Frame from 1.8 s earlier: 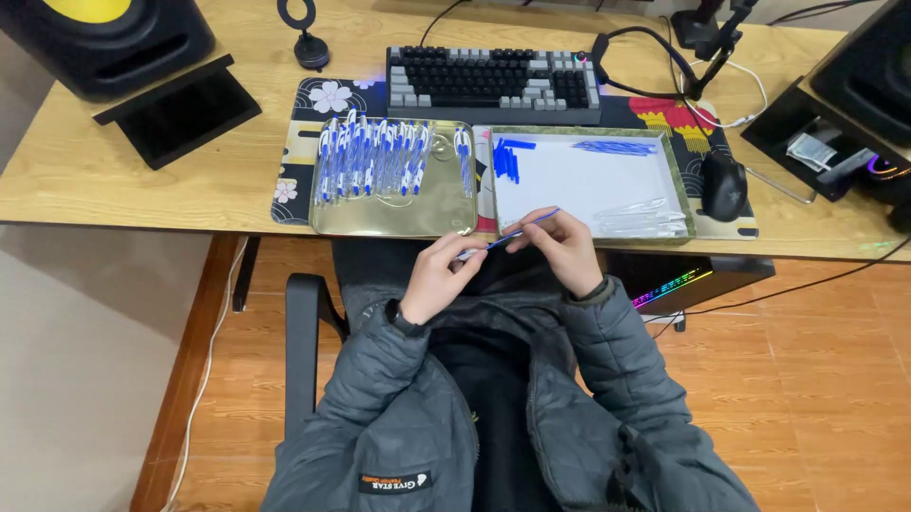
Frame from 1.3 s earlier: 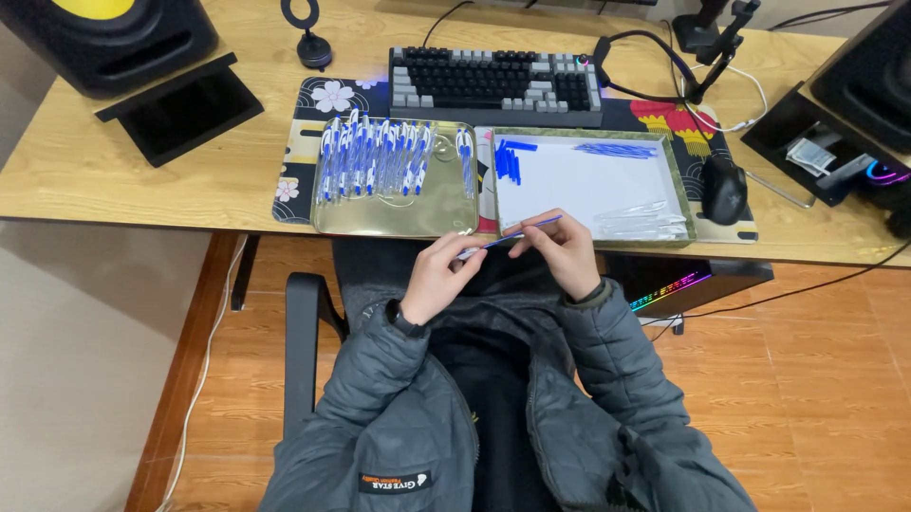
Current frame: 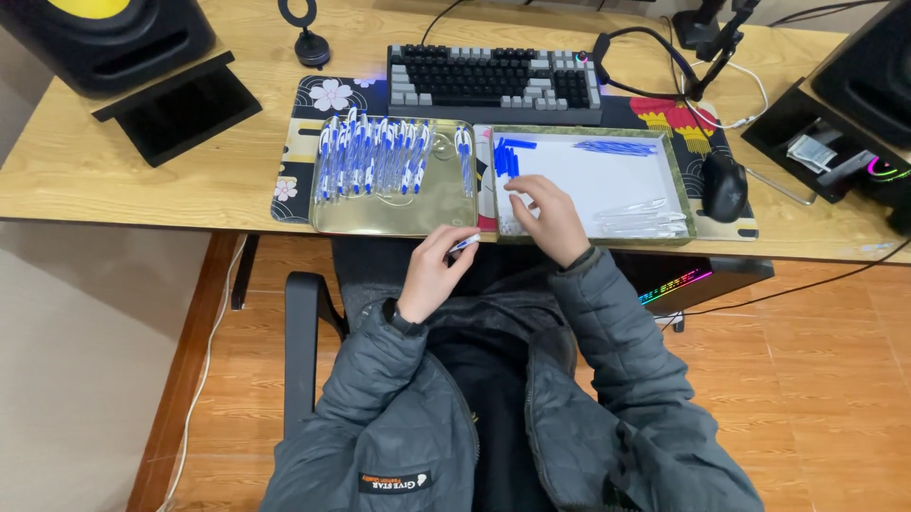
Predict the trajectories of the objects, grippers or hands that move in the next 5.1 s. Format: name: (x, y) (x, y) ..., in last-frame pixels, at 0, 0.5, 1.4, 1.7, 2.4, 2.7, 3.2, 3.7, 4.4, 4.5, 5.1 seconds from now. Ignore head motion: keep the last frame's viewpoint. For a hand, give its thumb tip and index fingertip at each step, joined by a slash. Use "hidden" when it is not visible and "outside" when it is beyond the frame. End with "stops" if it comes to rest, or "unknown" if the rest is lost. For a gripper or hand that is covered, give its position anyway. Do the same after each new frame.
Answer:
clear pen barrel with white clip: (461, 246) (465, 248) (465, 247) (463, 246) (466, 254) (467, 255) (472, 258) (468, 256) (471, 259) (471, 260) (505, 258)
blue pen plunger: hidden hidden (533, 195) (535, 189) (508, 241) (512, 245) (507, 245) (495, 247) (490, 255) (490, 256) (539, 228)
left hand: (474, 245)/(480, 233) (478, 247)/(484, 235) (476, 250)/(482, 235) (476, 249)/(482, 234) (480, 253)/(487, 241) (483, 253)/(489, 237) (486, 257)/(492, 246) (485, 254)/(487, 245) (489, 258)/(490, 233) (490, 261)/(489, 233) (487, 173)/(488, 167)
right hand: (512, 198)/(505, 188) (514, 186)/(511, 183) (545, 212)/(543, 200) (542, 209)/(540, 194) (504, 256)/(498, 233) (509, 246)/(506, 244) (510, 243)/(510, 231) (508, 247)/(498, 241) (496, 254)/(496, 248) (498, 255)/(499, 248) (541, 227)/(529, 228)

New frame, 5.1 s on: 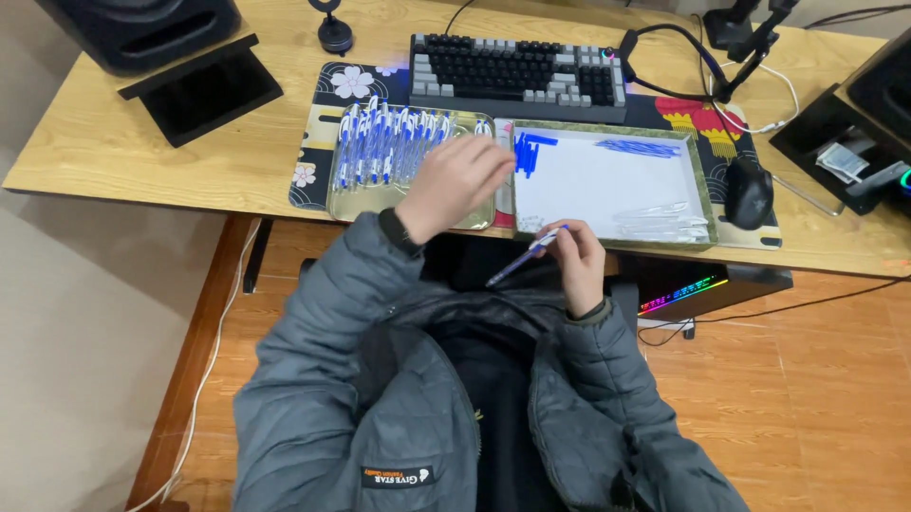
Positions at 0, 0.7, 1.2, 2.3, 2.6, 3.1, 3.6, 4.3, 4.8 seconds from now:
clear pen barrel with white clip: (524, 257) (533, 276) (540, 279) (549, 282) (548, 286) (549, 285) (550, 290) (550, 301) (551, 301)
left hand: (512, 170)/(514, 165) (599, 194)/(591, 191) (597, 190)/(594, 192) (604, 192)/(600, 195) (606, 193)/(601, 196) (606, 202)/(602, 203) (632, 220)/(623, 225) (645, 241)/(638, 246) (653, 240)/(642, 241)
right hand: (563, 228)/(550, 228) (560, 228)/(544, 221) (554, 232)/(539, 230) (554, 232)/(557, 206) (549, 234)/(550, 210) (551, 238)/(552, 214) (553, 240)/(558, 217) (572, 250)/(574, 234) (580, 256)/(579, 245)

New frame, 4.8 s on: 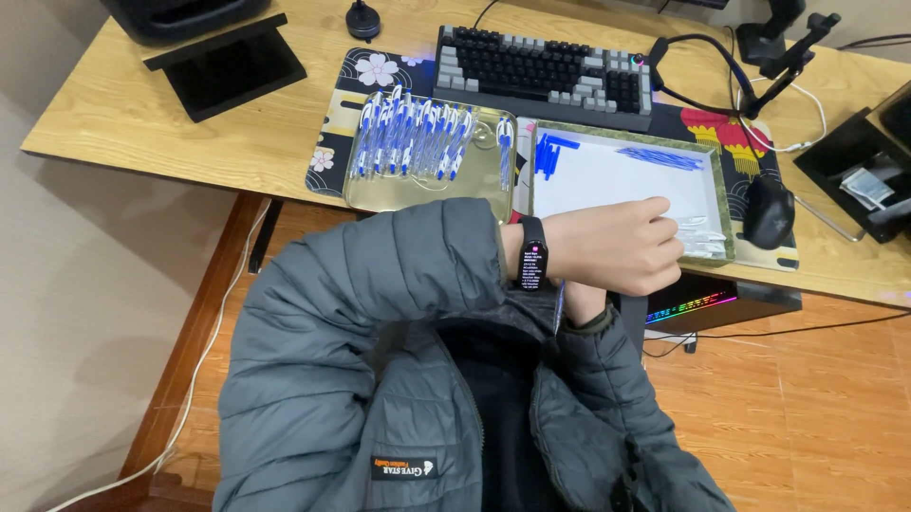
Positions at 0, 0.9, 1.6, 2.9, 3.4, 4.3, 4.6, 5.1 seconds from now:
clear pen barrel with white clip: (558, 306) (553, 310) hidden hidden (586, 308) (594, 308) (596, 307) hidden
left hand: (675, 257)/(663, 256) (676, 252)/(669, 256) (652, 230)/(641, 230) (632, 248)/(625, 248) stops
right hand: (591, 263)/(591, 252) (570, 252)/(561, 243) (545, 332)/(555, 290) (566, 294)/(550, 271) (565, 294)/(575, 263) (573, 310)/(575, 270) (574, 304)/(557, 289) (582, 336)/(578, 284)

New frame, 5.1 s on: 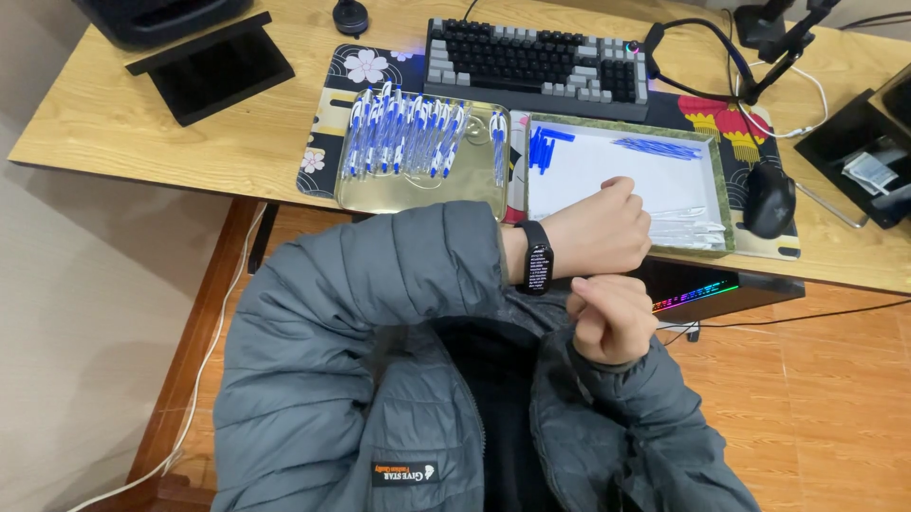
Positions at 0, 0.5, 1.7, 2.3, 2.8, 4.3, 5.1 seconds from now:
clear pen barrel with white clip: hidden hidden hidden hidden (647, 217) (473, 258) (478, 229)
left hand: (630, 236)/(620, 235) (606, 287)/(609, 281) (426, 131)/(426, 119) (453, 180)/(454, 178) (483, 223)/(485, 220) (467, 219)/(473, 235) (477, 222)/(496, 229)
right hand: (578, 331)/(572, 278) (636, 290)/(621, 264) (587, 227)/(593, 199) (637, 202)/(642, 191) (648, 210)/(645, 202) (541, 199)/(542, 186) (550, 220)/(546, 206)

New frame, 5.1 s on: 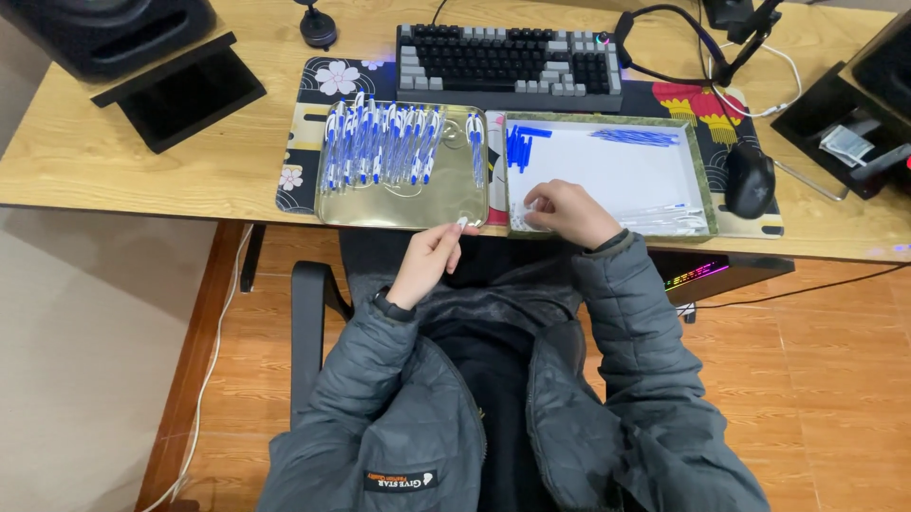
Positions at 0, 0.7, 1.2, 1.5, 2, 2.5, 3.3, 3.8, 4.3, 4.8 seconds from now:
clear pen barrel with white clip: (458, 232) (468, 233) (477, 248) (482, 259) (480, 250) (478, 246) (478, 245) (471, 243) (471, 248) (475, 256)
small metal spring: hidden hidden (524, 236) (501, 250) hidden hidden hidden hidden hidden hidden
thin blue ink refill: hidden hidden hidden hidden hidden hidden hidden (595, 198) (586, 205) (533, 231)
left hand: (456, 225)/(476, 231) (468, 236)/(484, 239) (484, 254)/(491, 232) (490, 263)/(494, 248) (491, 254)/(496, 239) (487, 248)/(493, 235) (485, 247)/(492, 236) (475, 246)/(485, 230) (480, 249)/(487, 232) (493, 256)/(495, 241)
right hand: (531, 216)/(526, 203) (532, 204)/(539, 203) (531, 240)/(526, 232) (507, 249)/(500, 243) (524, 224)/(518, 212) (624, 148)/(638, 138) (631, 129)/(632, 122) (589, 195)/(587, 177) (574, 215)/(570, 210) (534, 231)/(533, 223)

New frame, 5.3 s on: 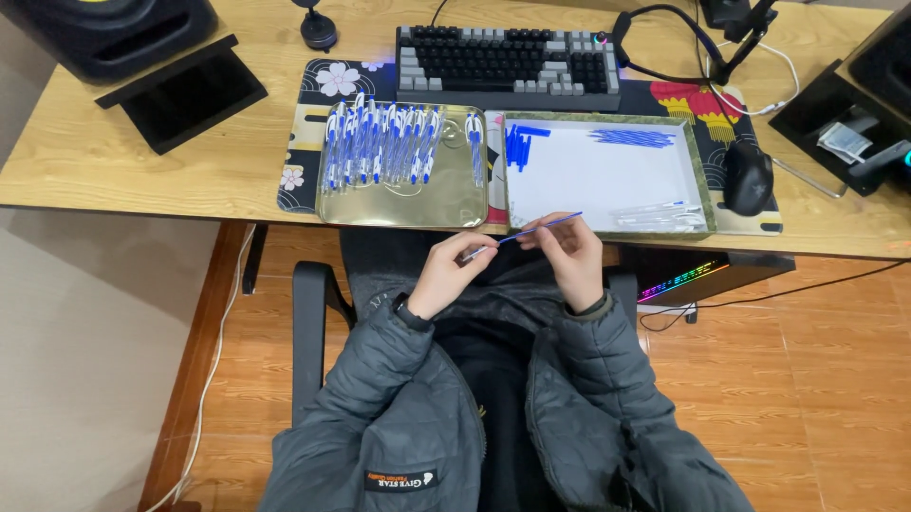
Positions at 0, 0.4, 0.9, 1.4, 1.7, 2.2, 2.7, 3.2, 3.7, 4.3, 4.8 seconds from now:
blue pen plunger: hidden hidden hidden hidden hidden (547, 170) (553, 167) (534, 201) (518, 253) (517, 256) (511, 245)
right hand: (540, 229)/(539, 222) (532, 233)/(532, 226) (523, 233)/(519, 228) (551, 171)/(533, 157) (538, 174)/(520, 158) (548, 176)/(539, 162) (557, 183)/(555, 177) (538, 207)/(533, 183) (519, 255)/(518, 241) (516, 254)/(512, 245) (512, 244)/(510, 233)

